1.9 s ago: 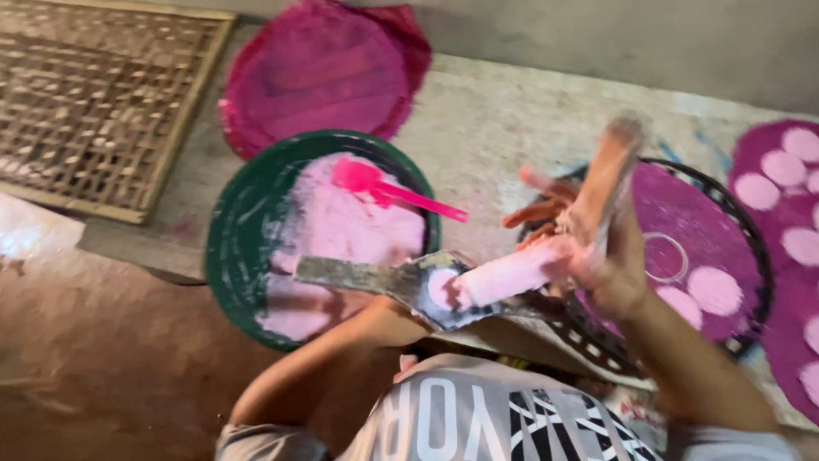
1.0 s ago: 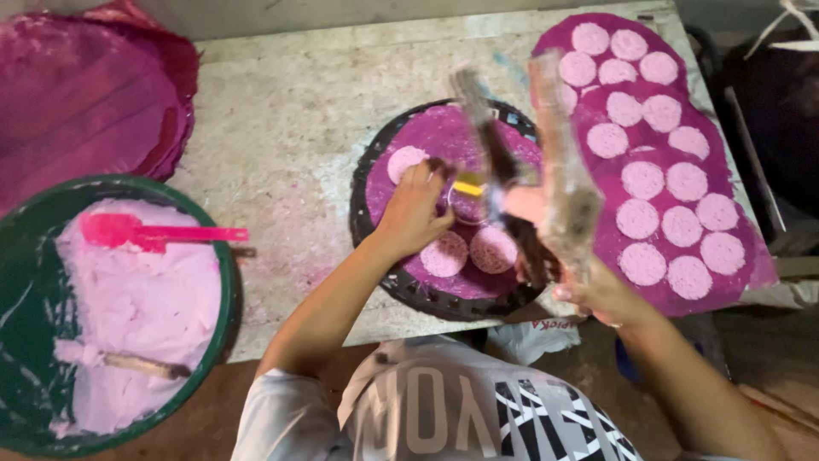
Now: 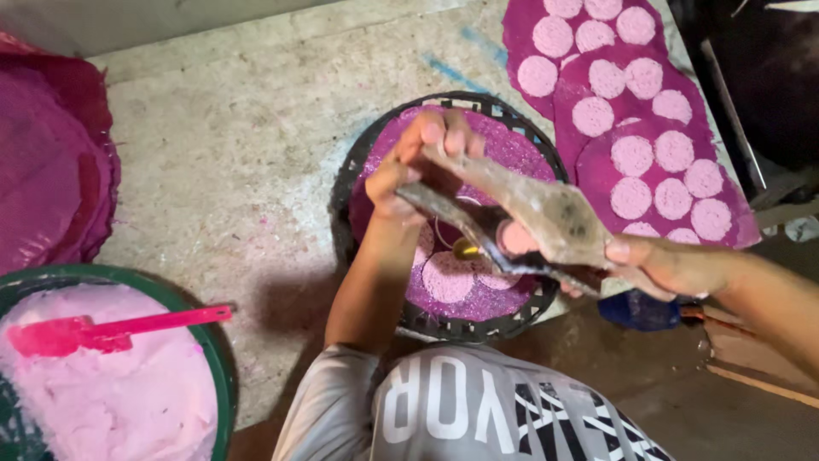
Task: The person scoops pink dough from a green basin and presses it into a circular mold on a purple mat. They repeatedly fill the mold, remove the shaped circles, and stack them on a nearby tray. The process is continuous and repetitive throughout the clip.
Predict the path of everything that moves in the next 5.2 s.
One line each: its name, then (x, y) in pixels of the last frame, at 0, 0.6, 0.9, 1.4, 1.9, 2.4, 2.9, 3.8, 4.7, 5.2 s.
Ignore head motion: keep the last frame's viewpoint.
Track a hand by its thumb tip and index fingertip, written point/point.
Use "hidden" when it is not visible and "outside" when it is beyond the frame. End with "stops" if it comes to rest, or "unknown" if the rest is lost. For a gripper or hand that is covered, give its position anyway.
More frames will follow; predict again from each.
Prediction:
wooden dough press with brass nozzle: (531, 230) (475, 198) (478, 205) (473, 187) (488, 180) (481, 197) (615, 220) (610, 215) (448, 140) (451, 126)
white ring mold: (458, 224) (458, 224) (458, 224) (458, 224) (458, 224) (458, 224) (462, 216) (453, 160) (445, 165) (445, 165)
left hand: (409, 171)/(431, 149) (364, 125)/(382, 118) (385, 133)/(395, 128) (383, 106)/(391, 106) (397, 105)/(413, 106) (394, 99)/(423, 85) (478, 250)/(457, 181) (437, 191)/(441, 182) (333, 80)/(355, 89) (346, 62)/(364, 74)
right hand: (610, 245)/(568, 263) (531, 213)/(510, 247) (532, 216)/(522, 266) (516, 205)/(523, 238) (536, 202)/(541, 241) (529, 220)/(514, 221) (647, 296)/(579, 255) (643, 287)/(576, 255) (486, 140)/(516, 190) (488, 128)/(503, 157)

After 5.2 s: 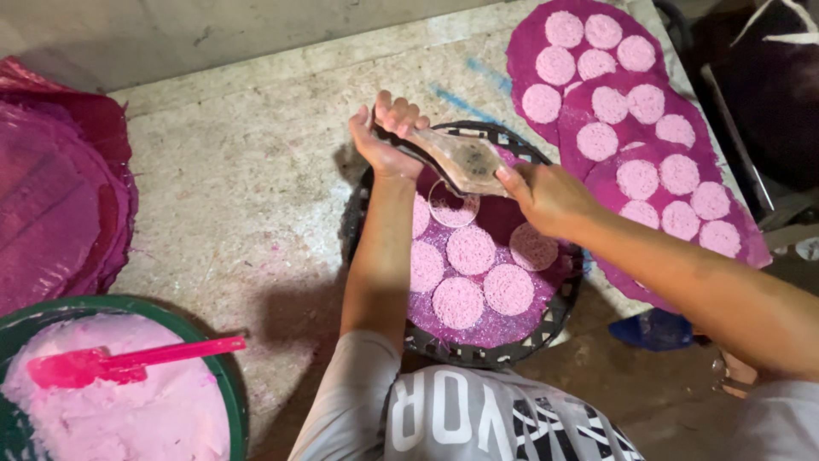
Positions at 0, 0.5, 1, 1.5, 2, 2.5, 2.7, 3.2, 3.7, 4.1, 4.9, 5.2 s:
wooden dough press with brass nozzle: (465, 166) (482, 167) (467, 167) (621, 204) (762, 310) (713, 297) (581, 376) outside outside outside outside outside
white ring mold: (454, 202) (454, 202) (454, 202) (470, 201) (531, 178) (509, 194) stops
left hand: (363, 107)/(379, 119) (384, 113)/(399, 123) (368, 96)/(390, 106) (463, 234)/(480, 172) (524, 213)/(551, 143) (572, 249)/(584, 145) (573, 445)/(621, 369) outside outside outside outside outside
right hand: (501, 169)/(516, 195) (523, 167)/(541, 207) (507, 169)/(513, 196) (642, 244)/(588, 249) (771, 358)/(705, 329) (709, 352)/(675, 329) (623, 414)/(631, 365) outside outside outside outside outside

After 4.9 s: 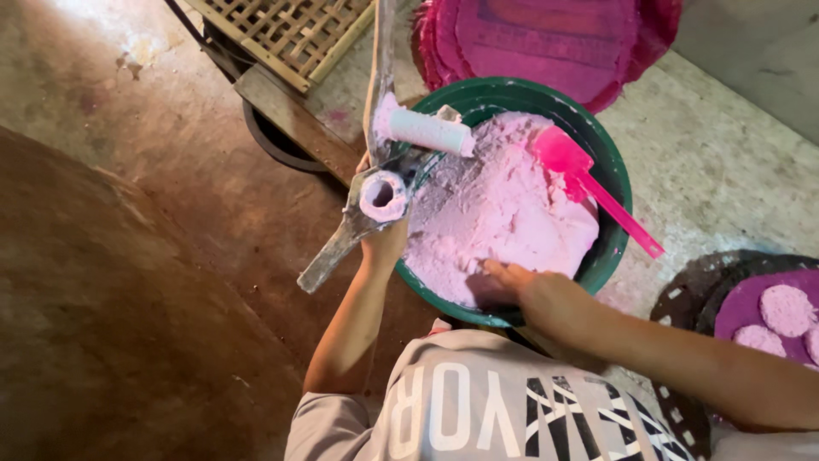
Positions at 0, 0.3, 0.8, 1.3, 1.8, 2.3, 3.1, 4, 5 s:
wooden dough press with brass nozzle: (381, 179) (391, 159) (477, 215) (475, 210) (473, 202) (413, 127) (516, 177) outside outside
wooden-handled knife: (484, 282) (528, 304) (584, 253) (591, 250) (579, 251) (487, 230) (512, 238) stops
black woven basket tray: (774, 352) (774, 352) (774, 352) (774, 352) (774, 352) (774, 352) (774, 352) (774, 352) (743, 377)
purple mat with pink dough circles: (774, 333) (774, 333) (774, 333) (774, 333) (774, 333) (774, 333) (774, 333) (774, 333) (755, 378)
left hand: (415, 205)/(394, 183) (425, 184)/(394, 142) (495, 236)/(498, 188) (484, 235)/(484, 178) (475, 215)/(475, 156) (432, 145)/(406, 96) (503, 224)/(517, 196) outside (651, 295)/(645, 277)
right hand: (508, 308)/(482, 271) (553, 333)/(524, 304) (538, 262)/(532, 237) (541, 254)/(542, 241) (545, 259)/(544, 241) (522, 263)/(509, 227) (587, 231)/(590, 176) outside outside

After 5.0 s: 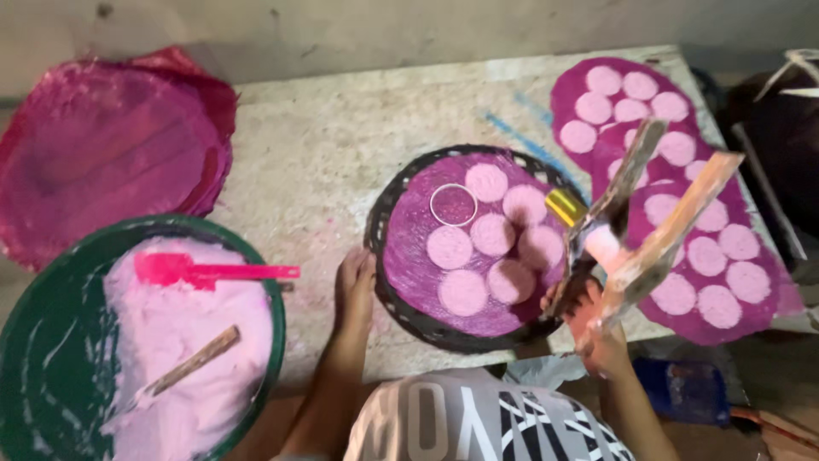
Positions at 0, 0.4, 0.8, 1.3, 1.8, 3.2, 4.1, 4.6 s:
wooden dough press with brass nozzle: (612, 250) (558, 242) (507, 239) (448, 206) (415, 199) (416, 195) (599, 277) (572, 285)
white ring mold: (453, 205) (453, 205) (453, 205) (453, 205) (453, 205) (453, 205) (422, 275) (419, 291)
black woven basket tray: (476, 248) (462, 236) (464, 240) stops
purple mat with pink dough circles: (480, 243) (462, 236) (467, 242) stops
left hand: (372, 259)/(366, 246) (393, 295)/(366, 257) (366, 240)/(329, 218) (346, 159)/(361, 149) (322, 169)/(336, 160) (333, 145)/(351, 141) (427, 297)/(406, 237) (426, 313)/(397, 254)
right hand: (592, 321)/(571, 279) (551, 314)/(530, 275) (538, 297)/(503, 283) (489, 201)/(492, 256) (442, 193)/(472, 245) (449, 197)/(461, 226) (636, 335)/(568, 308) (610, 333)/(555, 309)

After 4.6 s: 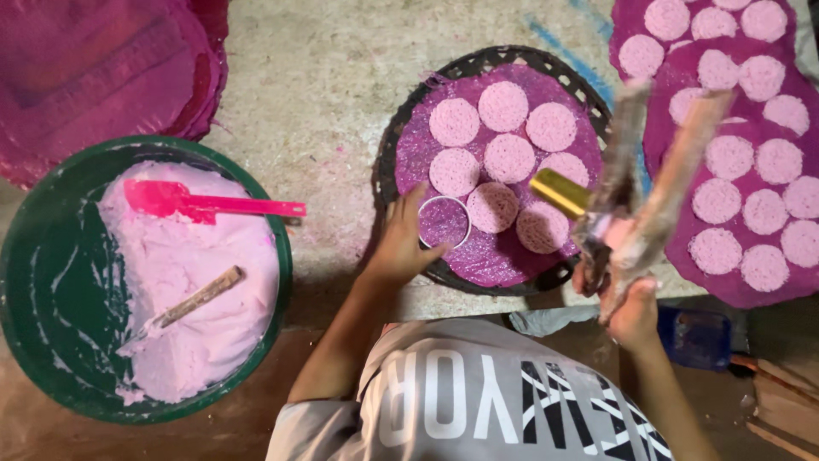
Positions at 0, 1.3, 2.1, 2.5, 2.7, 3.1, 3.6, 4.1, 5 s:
wooden dough press with brass nozzle: (621, 230) (436, 183) (452, 172) (465, 180) (501, 163) (588, 198) (459, 110) (286, 134) (300, 114)
white ring mold: (443, 223) (435, 225) (435, 225) (435, 225) (435, 225) (443, 225) (360, 276) (356, 288) (348, 265)
left hand: (448, 248)/(422, 181) (300, 144)/(333, 158) (321, 132)/(347, 148) (381, 187)/(416, 186) (403, 237)/(397, 200) (457, 258)/(425, 188) (390, 302)/(349, 259) (373, 298)/(356, 265) (427, 215)/(419, 184)
right hand: (659, 288)/(594, 255) (465, 189)/(486, 206) (480, 184)/(494, 202) (503, 194)/(515, 217) (541, 192)/(532, 217) (610, 242)/(561, 251) (481, 177)/(489, 169) (305, 168)/(318, 149) (662, 211)/(667, 201)

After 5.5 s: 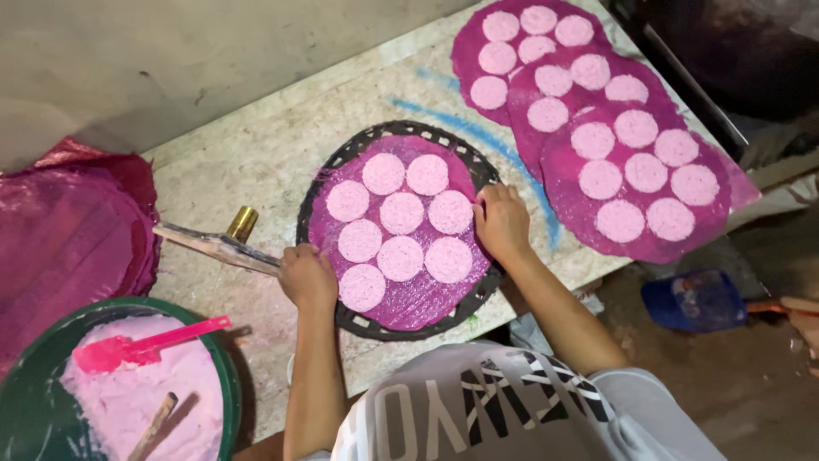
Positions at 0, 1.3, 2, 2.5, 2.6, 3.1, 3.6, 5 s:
black woven basket tray: (402, 230) (402, 230) (402, 230) (399, 223) (390, 222) (341, 213) stops
purple mat with pink dough circles: (401, 232) (416, 189) (486, 71) (442, 75) (442, 75) (442, 75) (442, 75) hidden
empty purple mesh mat: (64, 256) (64, 256) (64, 256) (64, 256) (64, 256) (64, 256) (64, 256) (19, 262)
left hand: (323, 254)/(314, 250) (341, 128)/(346, 110) (419, 54)/(417, 27) (321, 189)/(310, 169) (300, 244)/(285, 223) (202, 455)/(185, 410) outside outside
right hand: (474, 207)/(480, 203) (506, 99)/(505, 107) outside (504, 112)/(506, 101) (480, 147)/(480, 135) (211, 269)/(199, 263) (69, 242)/(94, 225) (19, 257)/(59, 235)

